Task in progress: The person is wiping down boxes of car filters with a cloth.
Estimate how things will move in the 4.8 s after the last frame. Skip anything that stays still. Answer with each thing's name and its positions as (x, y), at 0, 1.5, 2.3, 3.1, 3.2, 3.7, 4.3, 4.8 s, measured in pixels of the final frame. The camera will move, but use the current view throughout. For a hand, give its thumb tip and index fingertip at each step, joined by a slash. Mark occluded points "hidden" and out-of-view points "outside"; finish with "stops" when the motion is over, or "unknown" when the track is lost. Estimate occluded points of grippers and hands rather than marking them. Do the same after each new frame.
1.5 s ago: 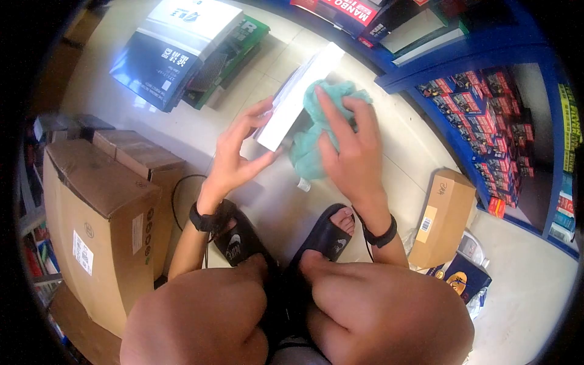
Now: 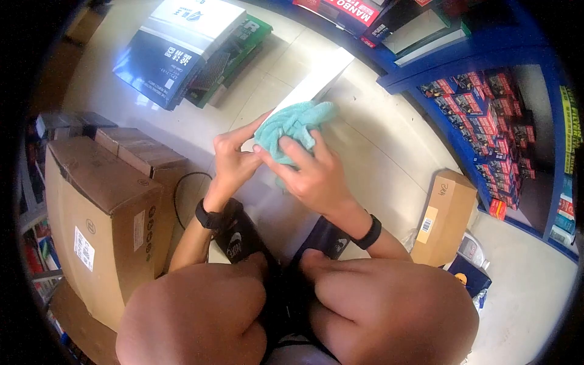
teal cleaning cloth: (288, 132) (326, 74) (279, 118) (285, 126) (277, 133) (304, 118) (305, 115) (272, 85)
white and blue cabin filter box: (308, 91) (291, 108) (281, 76) (281, 76) (277, 76) (281, 80) (210, 41) (163, 52)
left hand: (273, 140)/(270, 108) (275, 139)/(273, 108) (257, 126)/(250, 97) (259, 125)/(254, 101) (254, 123)/(247, 100) (258, 124)/(248, 98) (160, 103)/(160, 93) (136, 103)/(124, 108)
right hand: (280, 159)/(265, 143) (323, 100)/(310, 77) (285, 136)/(280, 117) (288, 128)/(287, 109) (281, 135)/(278, 117) (315, 92)/(318, 77) (311, 82)/(311, 54) (277, 56)/(282, 24)

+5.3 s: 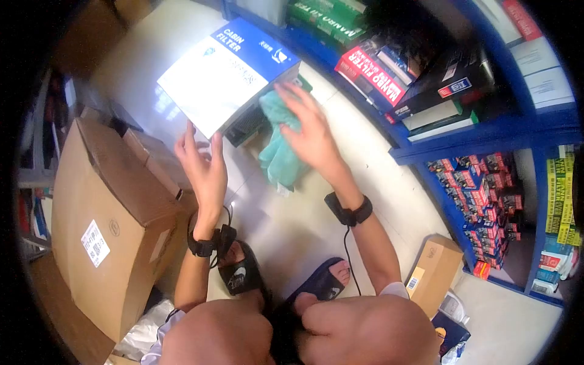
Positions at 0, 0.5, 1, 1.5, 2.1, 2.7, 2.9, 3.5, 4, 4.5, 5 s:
teal cleaning cloth: (281, 141) (306, 153) (313, 173) (305, 187) stops
dark blue and red air filter box: (397, 62) (397, 62) (397, 62) (397, 62) (393, 63) (386, 63) (382, 69) (380, 70) (375, 87) (338, 123) (331, 126)
left hand: (219, 132)/(192, 119) (223, 136)/(187, 120) (312, 141)/(315, 132) (357, 71)/(357, 64) (372, 62)/(380, 42) (355, 66)/(366, 52) (350, 76)/(352, 62) (349, 92)/(357, 66) (348, 148)/(348, 141) (304, 142)/(307, 138) (316, 164)/(307, 143)
right hand: (286, 121)/(279, 82) (310, 147)/(312, 116) (303, 179)/(305, 153) (367, 88)/(398, 74) (385, 68)/(415, 80) (369, 88)/(402, 84) (371, 104)/(404, 98) (391, 95)/(382, 100) (393, 125)/(386, 125) (367, 173)/(361, 165) (346, 184)/(343, 174)

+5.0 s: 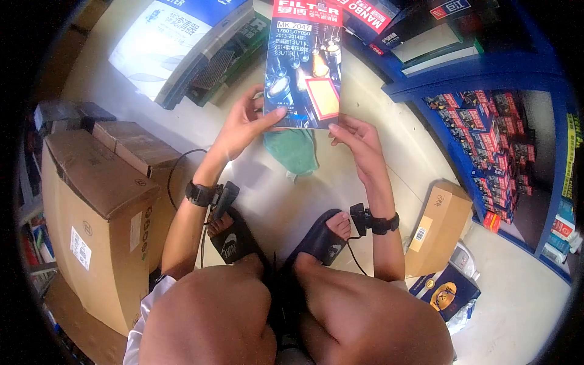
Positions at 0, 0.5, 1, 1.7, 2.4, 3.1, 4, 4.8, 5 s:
teal cleaning cloth: (292, 151) (289, 149) (287, 147) (355, 126) (300, 104) (292, 119) (288, 115) (287, 122) (316, 92)
dark blue and red air filter box: (304, 62) (291, 62) (287, 63) (287, 63) (293, 68) (300, 79) (298, 93) (290, 84) (287, 100)
left hand: (286, 106)/(277, 85) (268, 102)/(263, 82) (265, 101)/(262, 84) (265, 106)/(254, 81) (269, 127)/(263, 91) (266, 138)/(265, 97) (272, 151)/(272, 112) (259, 138)/(255, 105) (260, 148)/(257, 110)
right hand: (329, 125)/(325, 115) (299, 153)/(300, 120) (296, 140)/(286, 114) (372, 128)/(374, 103) (311, 136)/(301, 108) (304, 136)/(291, 115) (303, 134)/(288, 116) (302, 146)/(288, 129) (326, 106)/(316, 87)

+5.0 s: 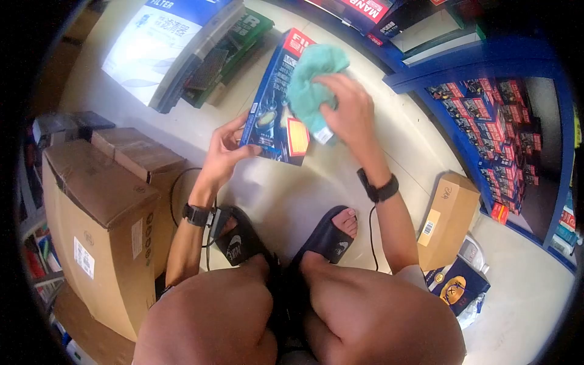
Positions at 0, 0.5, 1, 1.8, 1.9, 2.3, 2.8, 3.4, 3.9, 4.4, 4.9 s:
teal cleaning cloth: (315, 87) (305, 110) (327, 102) (304, 96) (307, 97) (276, 98) (264, 108) (278, 102) (331, 62) (335, 68) (339, 72)
dark blue and red air filter box: (283, 96) (283, 88) (285, 88) (288, 103) (286, 106) (322, 71) (309, 82) (315, 81) (297, 96) (298, 102) (301, 106)
left hand: (258, 147)/(254, 108) (259, 140)/(255, 104) (260, 138)/(252, 99) (261, 142)/(259, 108) (259, 141)/(255, 110) (253, 147)/(242, 128) (254, 149)/(243, 135) (257, 148)/(250, 129) (257, 145)/(248, 125) (242, 125)/(248, 129) (253, 127)/(263, 127)
right hand: (324, 100)/(314, 81) (319, 126)/(310, 103) (338, 116)/(336, 92) (320, 123)/(295, 100) (321, 124)/(296, 101) (286, 136)/(262, 117) (285, 134)/(258, 118) (290, 130)/(268, 120) (349, 77)/(330, 63) (353, 87)/(333, 70) (360, 93)/(339, 77)

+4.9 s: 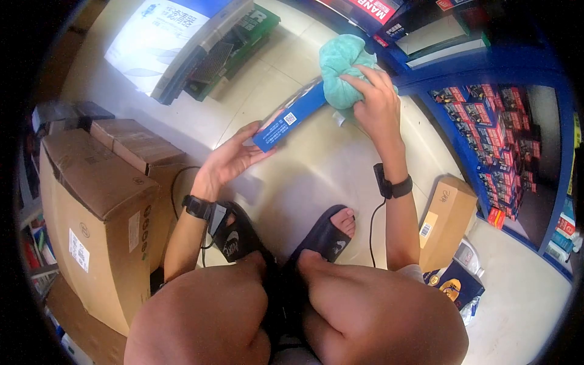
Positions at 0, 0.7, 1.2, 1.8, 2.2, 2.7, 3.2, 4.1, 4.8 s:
teal cleaning cloth: (344, 71) (315, 99) (275, 114) (302, 98) (264, 97) (319, 77) (290, 93) (346, 77) (273, 107)
dark blue and red air filter box: (305, 103) (280, 108) (297, 91) (276, 106) (299, 84) (284, 106) (270, 107) (293, 85) (318, 74)
left hand: (255, 123)/(265, 123) (266, 135)/(244, 108) (265, 137)/(244, 101) (268, 139)/(243, 105) (261, 136)/(240, 96) (264, 140)/(243, 102) (264, 141)/(243, 102) (258, 124)/(244, 104) (261, 135)/(256, 119)
right hand: (364, 93)/(344, 76) (336, 123)/(316, 99) (292, 132)/(272, 118) (311, 113)/(296, 95) (282, 117)/(260, 105) (325, 79)/(317, 59) (299, 109)/(285, 89) (353, 90)/(354, 64) (280, 118)/(272, 99)

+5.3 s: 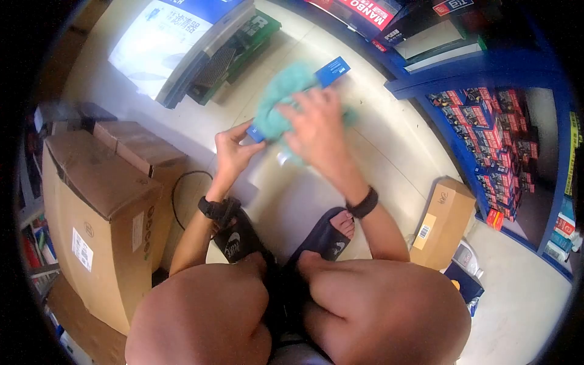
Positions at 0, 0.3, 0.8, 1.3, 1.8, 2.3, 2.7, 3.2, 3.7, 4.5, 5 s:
teal cleaning cloth: (285, 102) (292, 102) (325, 82) (329, 81) (365, 90) (315, 129) (246, 104) (205, 98) (225, 98) (298, 122) (300, 119)
dark blue and red air filter box: (321, 78) (298, 99) (295, 106) (296, 102) (286, 94) (268, 56) (184, 44) (158, 44) (139, 54) (157, 35) (157, 35)
left hand: (263, 139)/(258, 119) (264, 137)/(258, 118) (265, 140)/(259, 117) (263, 135)/(258, 114) (248, 127)/(236, 109) (207, 106)/(200, 92) (138, 79)/(136, 72) (127, 73)/(109, 93) (137, 72)/(101, 88) (294, 97)/(284, 89) (297, 75)/(292, 71)
right hand: (290, 122)/(280, 105) (298, 117)/(289, 97) (331, 95)/(321, 78) (332, 94)/(327, 74) (372, 93)/(383, 65) (324, 113)/(313, 80) (266, 88)/(242, 34) (219, 88)/(182, 55) (242, 88)/(231, 50) (292, 133)/(290, 104) (312, 116)/(322, 88)

